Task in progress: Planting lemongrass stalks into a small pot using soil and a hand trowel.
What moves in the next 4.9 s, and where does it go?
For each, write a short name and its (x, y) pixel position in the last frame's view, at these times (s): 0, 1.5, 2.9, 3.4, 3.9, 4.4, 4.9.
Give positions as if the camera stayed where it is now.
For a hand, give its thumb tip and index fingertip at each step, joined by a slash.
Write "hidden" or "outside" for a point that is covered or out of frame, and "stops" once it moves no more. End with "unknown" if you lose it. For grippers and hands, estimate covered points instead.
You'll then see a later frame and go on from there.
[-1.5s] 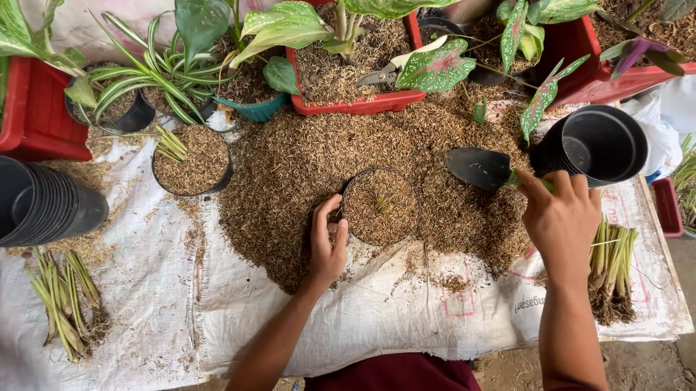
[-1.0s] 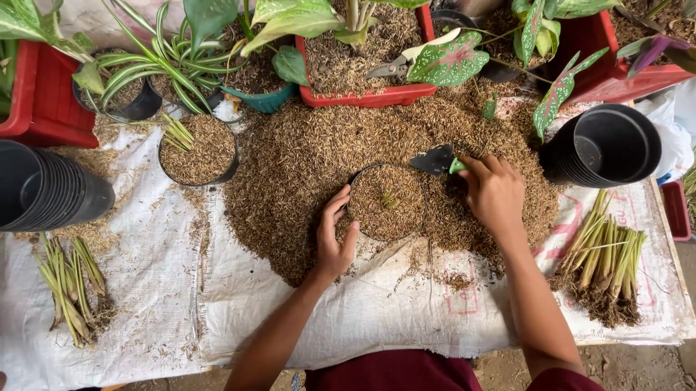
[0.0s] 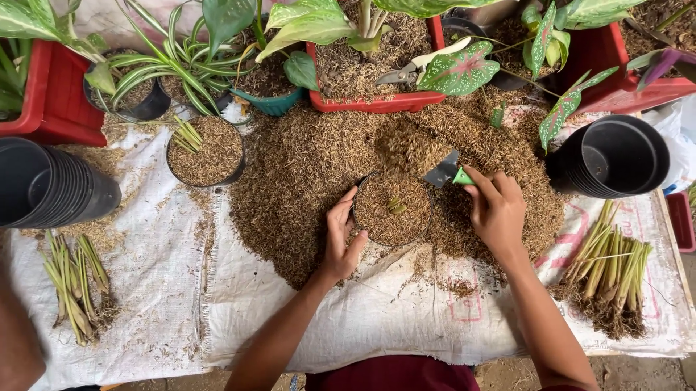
hand trowel with green handle: (444, 168) (438, 181) (441, 178) (436, 178) (435, 181) (434, 176) (440, 182)
right hand: (468, 185)/(467, 170) (451, 193)/(450, 185) (466, 191)/(461, 178) (464, 191)/(459, 178) (463, 193)/(458, 181) (464, 189)/(461, 177) (457, 195)/(455, 186)

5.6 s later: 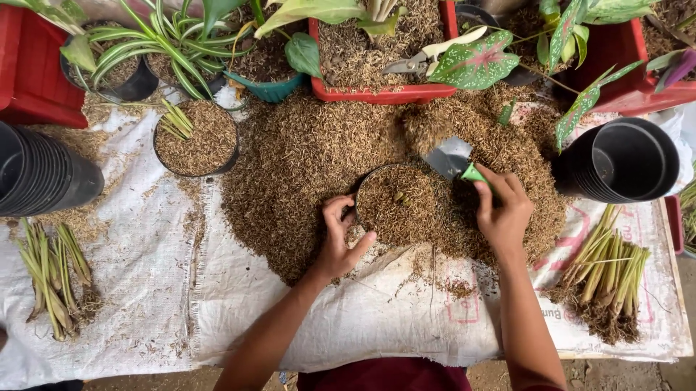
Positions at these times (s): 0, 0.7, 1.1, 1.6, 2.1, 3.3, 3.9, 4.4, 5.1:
hand trowel with green handle: (459, 163) (443, 176) (452, 174) (463, 167) (442, 188) (448, 180) (442, 191) (454, 190) (440, 190)
left hand: (374, 234)/(351, 203) (372, 231)/(353, 199) (372, 233)/(350, 200) (362, 223)/(353, 200) (377, 233)/(358, 201) (372, 223)/(350, 186) (376, 228)/(354, 191) (378, 234)/(345, 190) (369, 224)/(333, 180)
right hand: (476, 180)/(473, 168) (477, 190)/(475, 178) (471, 184)/(472, 178) (485, 181)/(485, 169) (472, 203)/(463, 195) (475, 196)/(481, 190) (482, 200)/(475, 196) (501, 196)/(492, 197) (484, 191)/(480, 192)

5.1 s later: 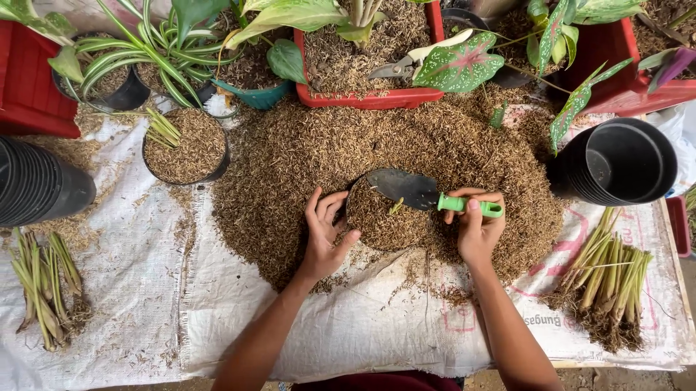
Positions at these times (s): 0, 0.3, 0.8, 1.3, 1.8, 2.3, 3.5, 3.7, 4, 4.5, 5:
hand trowel with green handle: (431, 197) (434, 195) (427, 188) (430, 192) (428, 185) (423, 189) (417, 189) (425, 191) (434, 183) (432, 196) (431, 194)
left hand: (357, 232)/(321, 188) (360, 237)/(325, 193) (359, 233)/(317, 183) (363, 238)/(321, 187) (366, 242)/(331, 195) (357, 231)/(317, 186) (359, 233)/(326, 188) (358, 231)/(323, 186) (364, 239)/(330, 191) (362, 237)/(330, 189) (367, 243)/(333, 191)
right hand: (474, 198)/(471, 199) (478, 191)/(476, 192) (471, 188)/(473, 185) (475, 186)/(478, 185) (474, 182)/(477, 178) (468, 184)/(475, 180) (461, 176)/(469, 172) (472, 178)/(478, 175) (482, 178)/(489, 176) (482, 190)/(490, 189) (480, 197)/(486, 199)

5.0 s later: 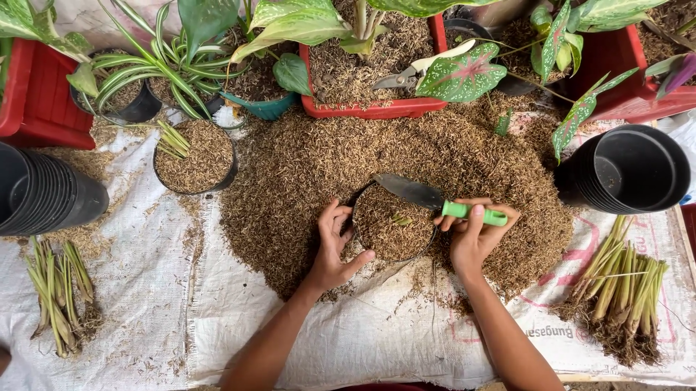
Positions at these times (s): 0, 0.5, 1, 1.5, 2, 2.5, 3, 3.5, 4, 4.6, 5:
hand trowel with green handle: (435, 202) (440, 200) (431, 197) (436, 199) (426, 196) (438, 193) (432, 195) (450, 191) (432, 194) (438, 195) (444, 192)
left hand: (371, 252)/(337, 199) (364, 244)/(324, 191) (368, 249)/(330, 197) (366, 245)/(327, 195) (368, 250)/(328, 196) (371, 252)/(335, 201) (368, 249)/(334, 202) (362, 242)/(331, 199) (362, 241)/(332, 198) (370, 247)/(338, 201) (371, 248)/(339, 202)
right hand: (484, 205)/(491, 207) (487, 205)/(495, 204) (482, 194)/(489, 186) (485, 192)/(497, 180) (475, 186)/(484, 170) (489, 180)/(501, 163) (477, 182)/(492, 164) (504, 188)/(509, 176) (483, 184)/(493, 166) (492, 193)/(495, 182) (500, 188)/(501, 178)

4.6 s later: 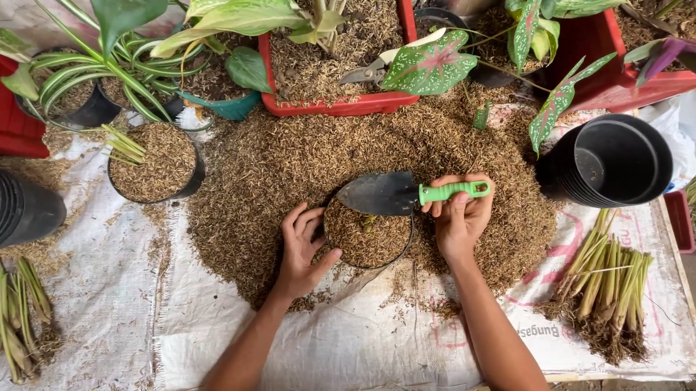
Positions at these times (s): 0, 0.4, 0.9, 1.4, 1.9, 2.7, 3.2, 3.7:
left hand: (341, 252)/(306, 205) (342, 253)/(307, 205) (335, 245)/(306, 205) (335, 245)/(305, 203) (325, 241)/(314, 211) (369, 227)/(373, 200) (365, 222)/(373, 207) (358, 226)/(355, 186)
right hand: (467, 191)/(470, 179) (475, 186)/(476, 174) (455, 176)/(460, 163) (452, 178)/(453, 165) (461, 184)/(460, 173) (384, 247)/(386, 236) (381, 241)/(375, 230) (362, 258)/(371, 189)

